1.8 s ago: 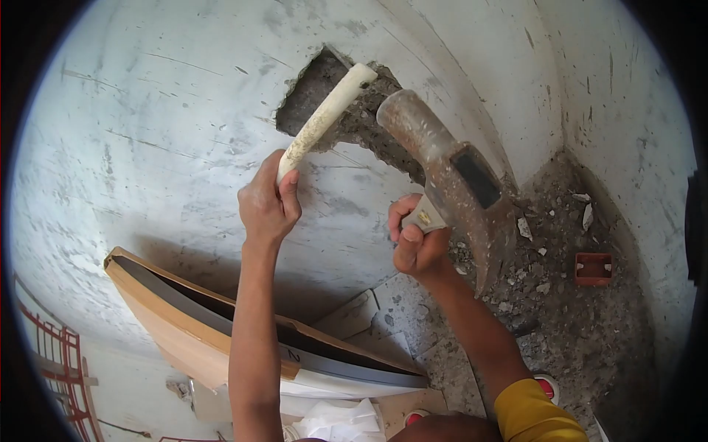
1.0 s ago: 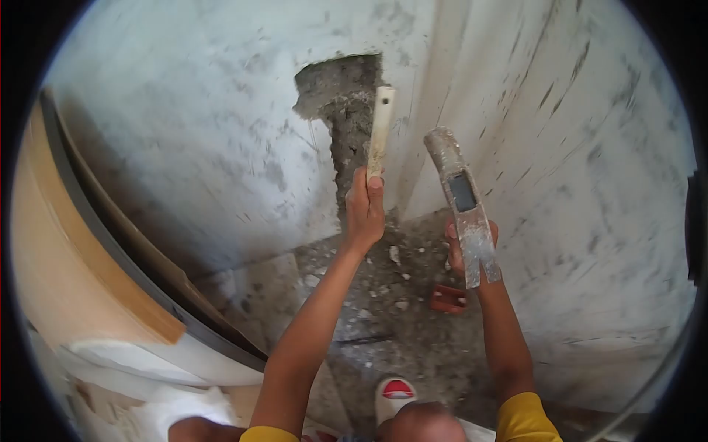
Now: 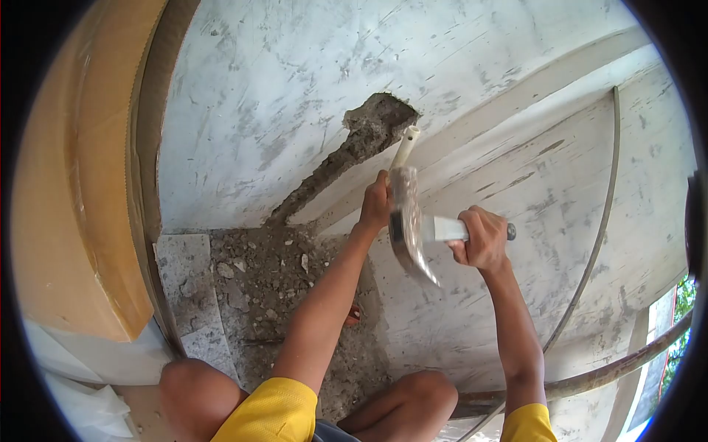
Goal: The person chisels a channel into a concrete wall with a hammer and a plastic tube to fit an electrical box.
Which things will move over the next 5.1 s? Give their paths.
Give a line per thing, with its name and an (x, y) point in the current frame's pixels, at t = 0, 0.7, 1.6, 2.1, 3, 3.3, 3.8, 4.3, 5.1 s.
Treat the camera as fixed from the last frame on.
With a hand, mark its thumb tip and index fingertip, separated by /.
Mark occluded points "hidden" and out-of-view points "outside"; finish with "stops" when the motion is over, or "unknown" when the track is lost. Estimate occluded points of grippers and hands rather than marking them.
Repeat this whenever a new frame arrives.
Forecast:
claw hammer: (434, 228) (440, 194) (430, 250) (448, 206) (443, 175) (438, 140) (449, 148) (517, 192) (460, 183)
white plastic tube with nail: (400, 156) (393, 159) (396, 154) (391, 155) (379, 163) (377, 160) (379, 157) (401, 155) (403, 144)
left hand: (393, 183)/(389, 175) (392, 177)/(387, 169) (392, 176)/(381, 165) (388, 174)/(377, 166) (382, 174)/(375, 159) (379, 167)/(369, 156) (380, 167)/(366, 153) (388, 183)/(376, 180) (393, 167)/(384, 175)
right hand: (439, 232)/(462, 221) (446, 209)/(464, 207) (438, 253)/(468, 236) (450, 217)/(476, 206) (452, 192)/(478, 185) (445, 155)/(470, 152) (460, 167)/(488, 173) (506, 207)/(513, 224) (452, 192)/(449, 206)

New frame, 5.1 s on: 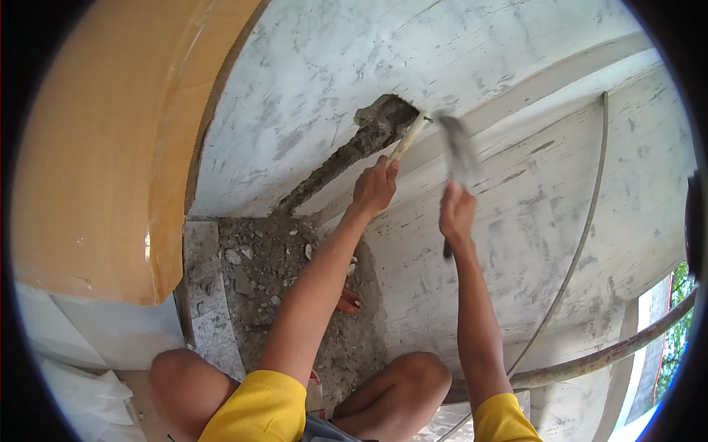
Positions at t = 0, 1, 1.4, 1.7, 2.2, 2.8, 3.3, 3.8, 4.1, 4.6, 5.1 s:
claw hammer: (457, 175) (490, 185) (440, 180) (484, 189) (477, 199) (440, 239) (426, 223) (480, 204) (429, 231) (413, 238) (402, 235)
white plastic tube with nail: (406, 140) (402, 141) (392, 162) (425, 218) (378, 169) (364, 159) (368, 145) (411, 221) (378, 192) (364, 136) (343, 261)
left hand: (397, 161)/(388, 168) (392, 159)/(384, 174) (381, 190)/(379, 206) (411, 236)/(406, 240) (366, 195)/(358, 192) (354, 178)/(345, 175) (357, 166)/(349, 166) (401, 241)/(392, 236) (361, 219)/(352, 202) (348, 164)/(339, 146) (338, 285)/(329, 271)
right hand: (449, 182)/(447, 196) (485, 199)/(459, 207) (428, 196)/(427, 207) (466, 196)/(451, 210) (476, 214)/(451, 221) (419, 231)/(422, 225) (416, 216)/(419, 214) (449, 200)/(450, 216) (422, 240)/(414, 247) (420, 254)/(395, 253) (392, 241)/(383, 244)

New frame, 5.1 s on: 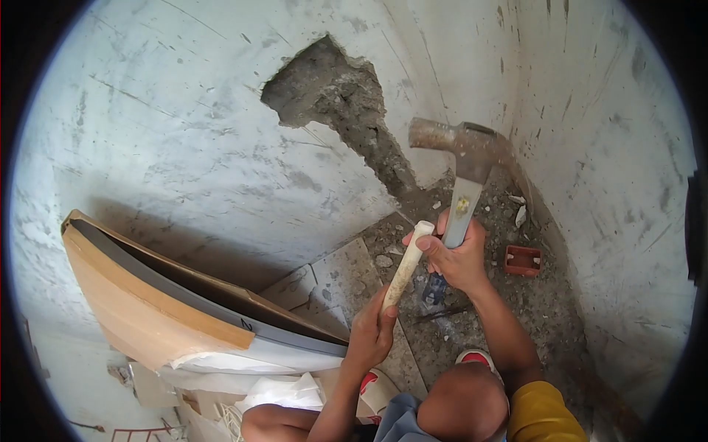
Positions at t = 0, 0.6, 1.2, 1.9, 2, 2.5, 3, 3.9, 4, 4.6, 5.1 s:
claw hammer: (464, 202) (424, 154) (366, 110) (437, 187) (459, 182) (440, 207) (400, 192) (396, 164) (417, 198) (454, 184) (403, 182)
white plastic tube with nail: (406, 267) (293, 148) (289, 143) (328, 213) (326, 200) (321, 116) (304, 91) (302, 85) (301, 85) (375, 234) (282, 147)
left hand: (390, 305)/(388, 287) (302, 198)/(296, 181) (296, 194)/(297, 180) (332, 256)/(327, 244) (332, 244)/(325, 233) (297, 164)/(289, 150) (268, 133)/(266, 116) (277, 131)/(270, 118) (276, 131)/(269, 119) (356, 272)/(353, 257) (269, 206)/(258, 186)
right hand: (423, 237)/(438, 232) (439, 184)/(411, 186) (367, 131)/(385, 147) (442, 210)/(429, 220) (465, 216)/(434, 207) (433, 227)/(404, 223) (386, 199)/(347, 184) (385, 181)/(352, 192) (377, 186)/(346, 189) (409, 199)/(412, 213) (407, 201)/(370, 223)

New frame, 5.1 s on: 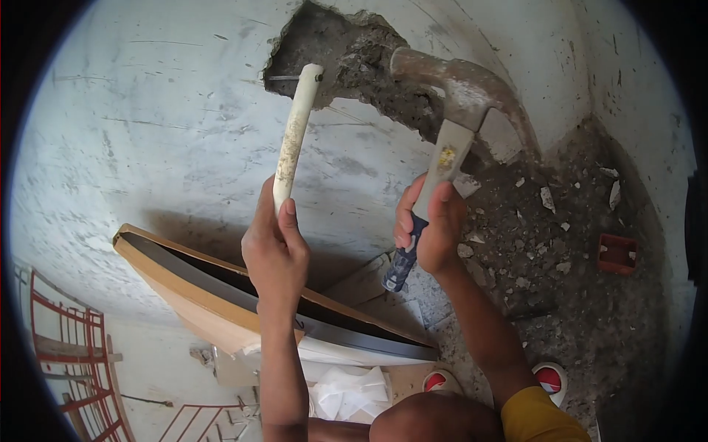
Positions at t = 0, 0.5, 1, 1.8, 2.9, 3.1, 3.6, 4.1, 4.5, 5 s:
claw hammer: (449, 155) (384, 146) (408, 137) (522, 302) (108, 432) hidden (92, 259) (187, 426) (561, 360) (561, 349)
white plastic tube with nail: (294, 135) (286, 132) (276, 131) (299, 172) (240, 154) (240, 145) (247, 143) (531, 291) (577, 371) (576, 382)
left hand: (286, 203)/(277, 182) (283, 197)/(273, 176) (283, 189)/(279, 174) (357, 206)/(347, 191) (334, 190)/(342, 166) (321, 173)/(331, 153) (326, 170)/(336, 149) (524, 320)/(546, 304) (575, 361)/(577, 348) (526, 311)/(533, 284)
right hand: (455, 182)/(413, 214) (378, 170)/(363, 206) (410, 167)/(376, 181) (570, 259)/(548, 276) (579, 239)/(537, 231) (536, 213)/(506, 208) (319, 181)/(377, 154) (572, 234)/(571, 183) (600, 311)/(613, 300) (565, 344)/(583, 331)

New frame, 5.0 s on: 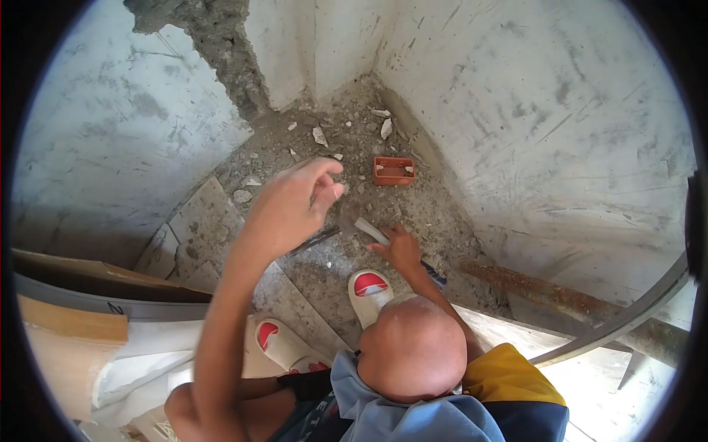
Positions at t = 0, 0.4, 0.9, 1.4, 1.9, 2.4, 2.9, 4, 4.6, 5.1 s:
claw hammer: (375, 233) (346, 248) stops
orange electrical box: (394, 170) (350, 157) (245, 135) outside outside outside outside outside outside outside
left hand: (338, 189)/(335, 171) (271, 392)/(262, 357) (245, 384)/(231, 356) (226, 366)/(214, 336) (208, 341)/(196, 317) (207, 330)/(194, 306) stops
right hand: (371, 246)/(383, 233) (380, 177)/(377, 147) (282, 134)/(245, 106) outside outside outside outside outside outside outside

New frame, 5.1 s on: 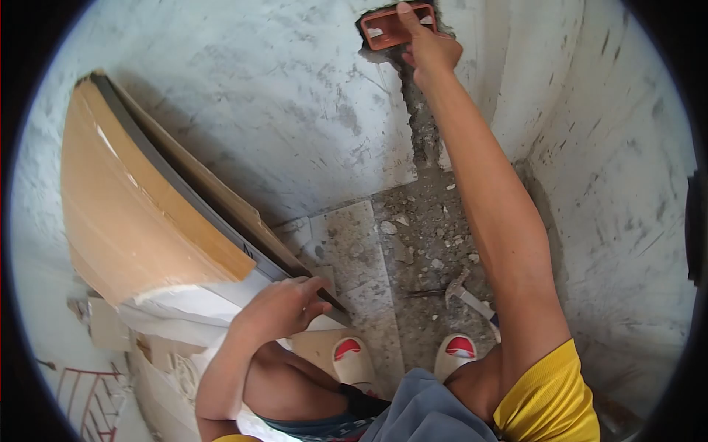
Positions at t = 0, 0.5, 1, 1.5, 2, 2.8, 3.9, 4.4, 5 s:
claw hammer: (471, 301) (471, 301) (471, 301) (471, 301) (471, 301) (469, 299) (572, 173) (548, 144) (444, 120)
orange electrical box: (396, 27) (390, 28) (390, 30) (383, 43) (389, 31) (524, 279) stops
right hand: (405, 1)/(415, 17) (403, 5)/(410, 22) (401, 3)/(409, 21) (398, 4)/(406, 20) (405, 0)/(410, 16) (480, 313)/(485, 301) (493, 154)/(489, 130) (490, 133)/(469, 129) (438, 122)/(444, 129)

